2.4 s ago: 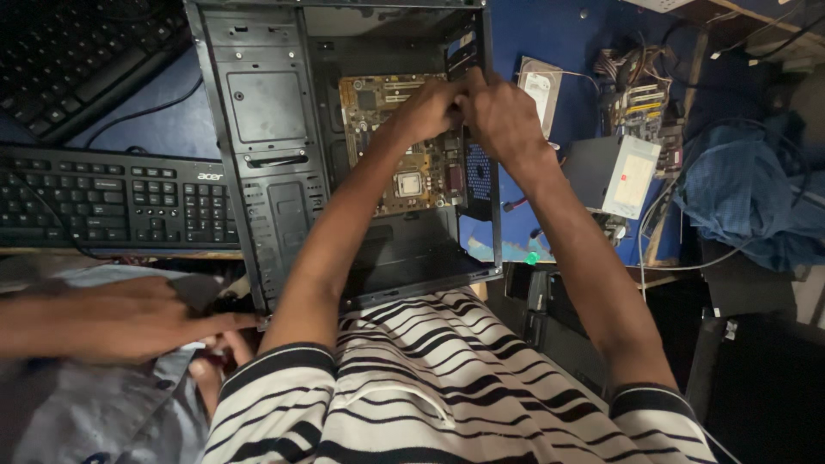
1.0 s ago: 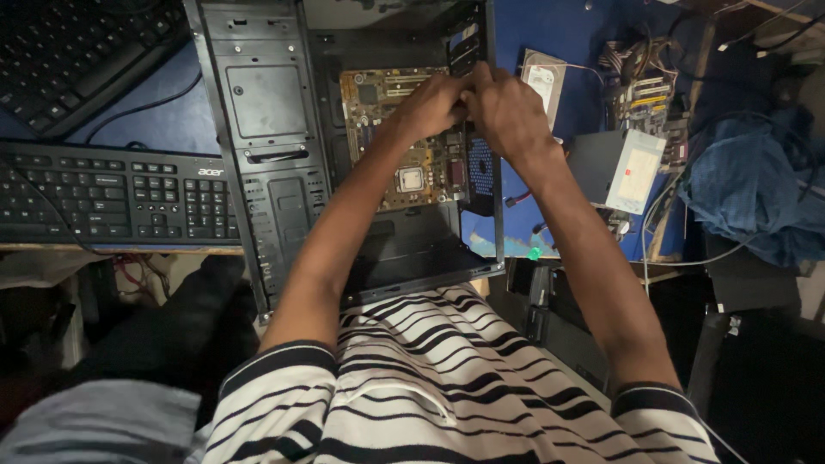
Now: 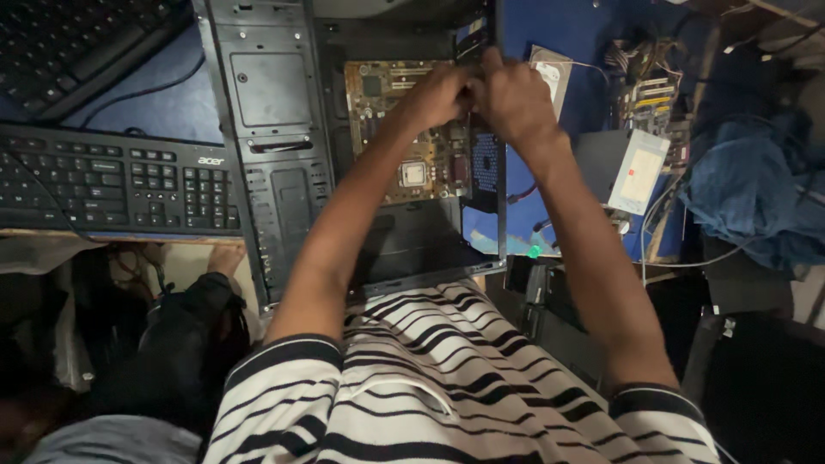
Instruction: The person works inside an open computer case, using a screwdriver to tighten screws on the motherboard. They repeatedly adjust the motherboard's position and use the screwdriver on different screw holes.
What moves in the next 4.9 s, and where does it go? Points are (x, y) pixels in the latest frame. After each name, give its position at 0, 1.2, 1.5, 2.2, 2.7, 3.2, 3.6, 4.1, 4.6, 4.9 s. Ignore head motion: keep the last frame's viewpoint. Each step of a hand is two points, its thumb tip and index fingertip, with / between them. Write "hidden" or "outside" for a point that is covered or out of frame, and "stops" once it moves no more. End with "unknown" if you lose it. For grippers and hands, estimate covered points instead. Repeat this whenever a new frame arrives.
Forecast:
open black computer case: (358, 142) (358, 136) (356, 131) (358, 132) (357, 132) (359, 132) (358, 131) (359, 130) (360, 126) (366, 125)
left hand: (471, 100)/(480, 81) (465, 99)/(468, 85) (464, 98)/(467, 84) (453, 93)/(462, 80) (452, 90)/(457, 83) (454, 90)/(460, 78) (450, 95)/(459, 80) (456, 97)/(464, 81) (453, 93)/(459, 78) (463, 82)/(469, 58)
right hand: (473, 84)/(490, 63) (471, 92)/(474, 72) (467, 79)/(493, 52) (475, 88)/(470, 50) (464, 99)/(465, 63) (469, 97)/(467, 53) (469, 81)/(483, 63) (471, 81)/(481, 68) (468, 95)/(475, 65) (464, 86)/(488, 52)

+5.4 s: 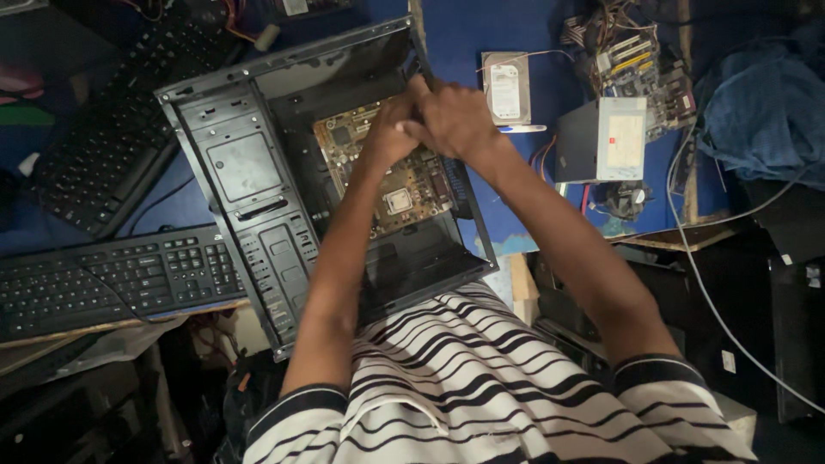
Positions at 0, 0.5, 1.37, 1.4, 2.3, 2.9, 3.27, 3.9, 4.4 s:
right hand: (411, 126)/(426, 93) (409, 125)/(423, 95) (408, 135)/(407, 89) (408, 132)/(414, 89) (404, 126)/(411, 87) (404, 114)/(418, 94) (405, 118)/(422, 94) (421, 132)/(412, 89) (414, 139)/(403, 101)

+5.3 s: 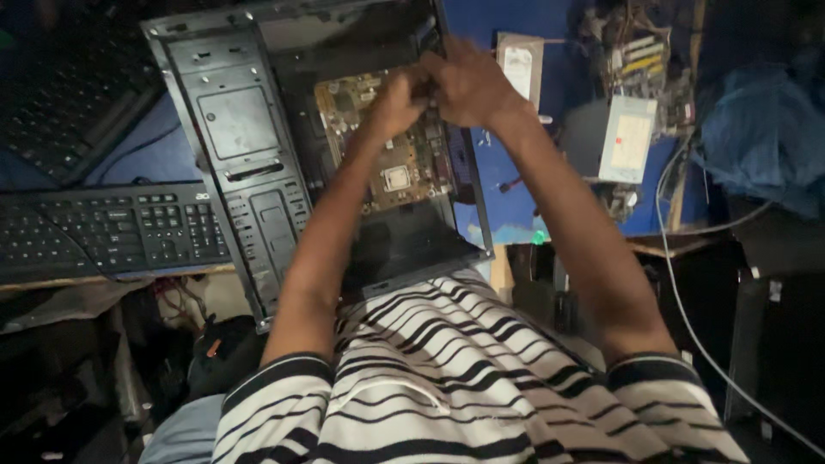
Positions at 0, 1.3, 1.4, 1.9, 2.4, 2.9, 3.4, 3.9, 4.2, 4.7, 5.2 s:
left hand: (430, 98)/(434, 81) (435, 104)/(439, 81) (437, 103)/(438, 83) (438, 98)/(436, 81) (396, 150)/(395, 114) (392, 148)/(393, 128) (393, 146)/(396, 132) (393, 153)/(397, 126) (392, 152)/(396, 128) (391, 148)/(398, 126) (393, 145)/(399, 112)
right hand: (434, 100)/(429, 72) (434, 106)/(424, 79) (434, 113)/(426, 81) (426, 100)/(424, 65) (435, 101)/(434, 58) (432, 93)/(448, 57) (440, 94)/(441, 63) (440, 99)/(433, 62) (436, 90)/(445, 64) (406, 89)/(438, 58) (435, 96)/(438, 71)

